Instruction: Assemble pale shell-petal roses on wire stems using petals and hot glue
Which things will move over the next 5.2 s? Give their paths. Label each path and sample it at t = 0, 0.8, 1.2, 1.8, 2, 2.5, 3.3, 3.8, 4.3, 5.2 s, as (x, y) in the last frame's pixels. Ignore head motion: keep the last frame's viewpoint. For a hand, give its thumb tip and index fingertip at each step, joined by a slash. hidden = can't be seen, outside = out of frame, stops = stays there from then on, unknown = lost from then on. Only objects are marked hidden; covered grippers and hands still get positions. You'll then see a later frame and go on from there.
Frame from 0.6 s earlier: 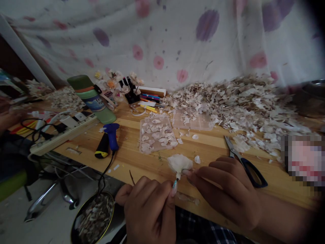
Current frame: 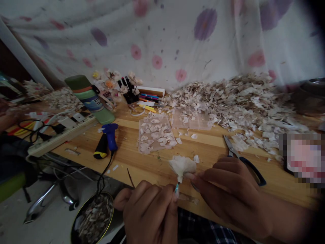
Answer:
pale shell-petal rose on wire stem: (182, 166) (178, 162) (172, 165) (181, 160) (182, 161) (184, 163) (180, 163) (176, 162) (181, 158) (180, 161)
left hand: (165, 194)/(175, 196) (165, 186)/(174, 186) (162, 190)/(170, 185) (175, 183)/(180, 201) (176, 185)/(180, 201) (176, 187)/(183, 202) (170, 189)/(180, 183) (172, 185)/(179, 181) (178, 181)/(184, 186) (177, 187)/(184, 197)
right hand: (204, 183)/(190, 182) (220, 188)/(204, 187) (213, 195)/(197, 195) (203, 173)/(190, 171) (202, 173)/(189, 170) (207, 178)/(192, 174) (220, 185)/(207, 185) (216, 181)/(209, 183) (210, 177)/(191, 171) (211, 181)/(192, 175)

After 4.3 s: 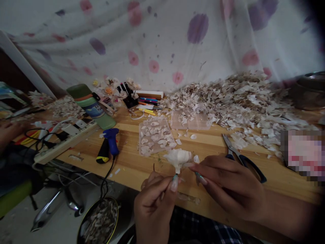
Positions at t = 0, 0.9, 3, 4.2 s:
pale shell-petal rose on wire stem: (178, 159) (178, 161) (175, 156) (201, 143)
left hand: (176, 181)/(183, 185) (175, 187)/(183, 196) unknown
right hand: (204, 175)/(186, 170) (205, 179)/(187, 174) (190, 183)/(179, 168) (206, 166)/(201, 164)

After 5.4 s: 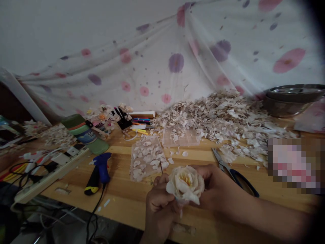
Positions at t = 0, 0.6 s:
pale shell-petal rose on wire stem: (185, 185) (182, 172)
left hand: (186, 200)/(186, 204) (181, 192)/(180, 191)
right hand: (181, 213)/(180, 202) (178, 195)/(176, 189)

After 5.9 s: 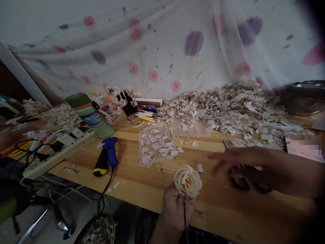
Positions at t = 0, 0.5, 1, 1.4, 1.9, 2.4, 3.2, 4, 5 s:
pale shell-petal rose on wire stem: (187, 182) (191, 184) (193, 183) (193, 170) (197, 159) (185, 152) (203, 173) (197, 165) (199, 172)
right hand: (239, 185)/(224, 176) (194, 192)/(184, 188) (197, 188)/(189, 185) (193, 172)/(197, 176) (197, 168)/(202, 166) (198, 175)/(191, 169) (213, 193)/(204, 187) (211, 203)/(195, 185) (213, 200)/(203, 195)

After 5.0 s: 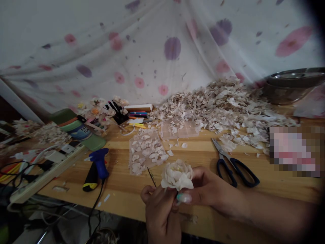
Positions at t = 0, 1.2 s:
pale shell-petal rose on wire stem: (177, 176) (185, 209)
left hand: (173, 197)/(182, 194) (177, 201)/(183, 209)
right hand: (181, 205)/(176, 200) (183, 240)/(178, 220)

